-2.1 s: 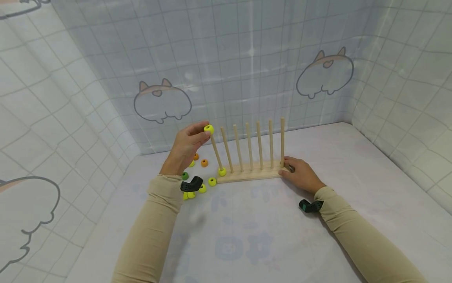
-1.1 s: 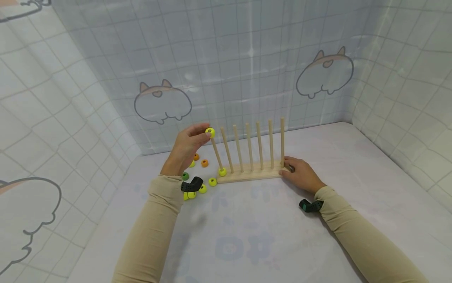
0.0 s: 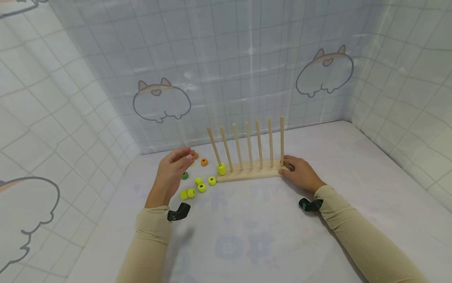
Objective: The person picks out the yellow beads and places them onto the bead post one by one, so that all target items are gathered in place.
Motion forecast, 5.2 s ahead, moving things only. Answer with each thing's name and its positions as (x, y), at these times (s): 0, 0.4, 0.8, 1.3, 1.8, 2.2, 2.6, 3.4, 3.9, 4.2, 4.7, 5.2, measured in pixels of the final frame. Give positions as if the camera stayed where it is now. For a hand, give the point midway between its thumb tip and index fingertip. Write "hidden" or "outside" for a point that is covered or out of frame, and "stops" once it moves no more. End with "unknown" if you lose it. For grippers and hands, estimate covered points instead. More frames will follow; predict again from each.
left hand: (184, 153) (180, 168) (176, 174) (172, 182) (174, 189) (178, 193) (178, 195) (178, 195) (177, 193) (176, 192) stops

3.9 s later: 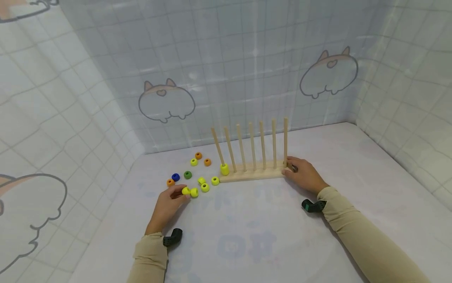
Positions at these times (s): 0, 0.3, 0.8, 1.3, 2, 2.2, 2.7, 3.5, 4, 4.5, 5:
yellow bead: (186, 191) (186, 190) (184, 188) (184, 187) (189, 185) (188, 184) (189, 183) (188, 172) (195, 163) (197, 160) (197, 156)
left hand: (181, 192) (180, 191) (179, 190) (178, 188) (182, 183) (181, 182) (182, 181) (181, 171) (188, 163) (190, 159) (190, 154)

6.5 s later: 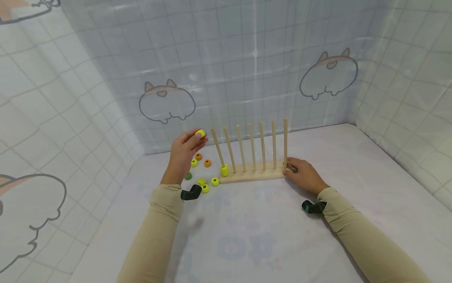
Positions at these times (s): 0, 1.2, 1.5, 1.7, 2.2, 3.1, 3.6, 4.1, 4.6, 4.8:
yellow bead: (201, 134) (209, 124) (210, 124) (211, 124) (211, 125) (210, 126) (210, 126) stops
left hand: (194, 132) (204, 123) (205, 122) (205, 122) (205, 123) (204, 125) stops

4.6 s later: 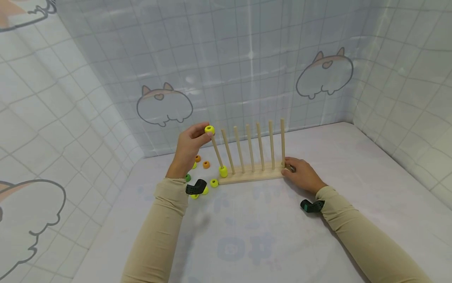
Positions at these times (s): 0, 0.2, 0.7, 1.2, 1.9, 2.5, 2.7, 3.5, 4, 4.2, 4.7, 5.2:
yellow bead: (210, 130) (210, 130) (209, 131) (211, 133) (211, 134) (222, 165) stops
left hand: (204, 129) (204, 129) (203, 129) (203, 130) (202, 131) (198, 135) (195, 142) (186, 171) (183, 177) (181, 179) (181, 185) (186, 189)

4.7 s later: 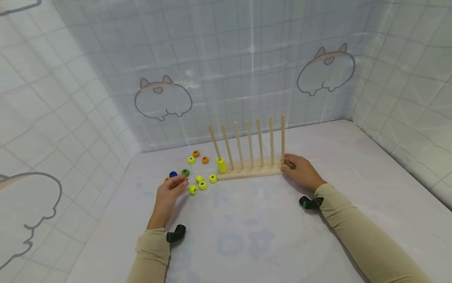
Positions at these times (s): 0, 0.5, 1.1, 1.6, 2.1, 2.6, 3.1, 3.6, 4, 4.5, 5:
left hand: (179, 180) (184, 184) (187, 190) (188, 191) (187, 189) (184, 185) (184, 183) (186, 185) stops

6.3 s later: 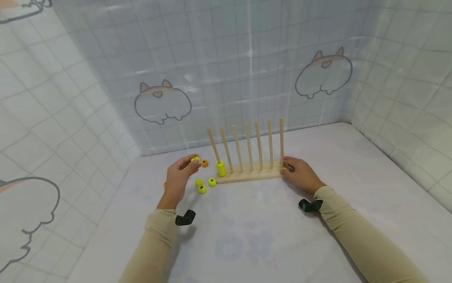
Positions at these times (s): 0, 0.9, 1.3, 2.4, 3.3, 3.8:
yellow bead: (196, 160) (200, 142) (198, 136) (200, 128) (204, 125) (205, 125)
left hand: (190, 158) (193, 140) (192, 135) (193, 125) (198, 123) (199, 122)

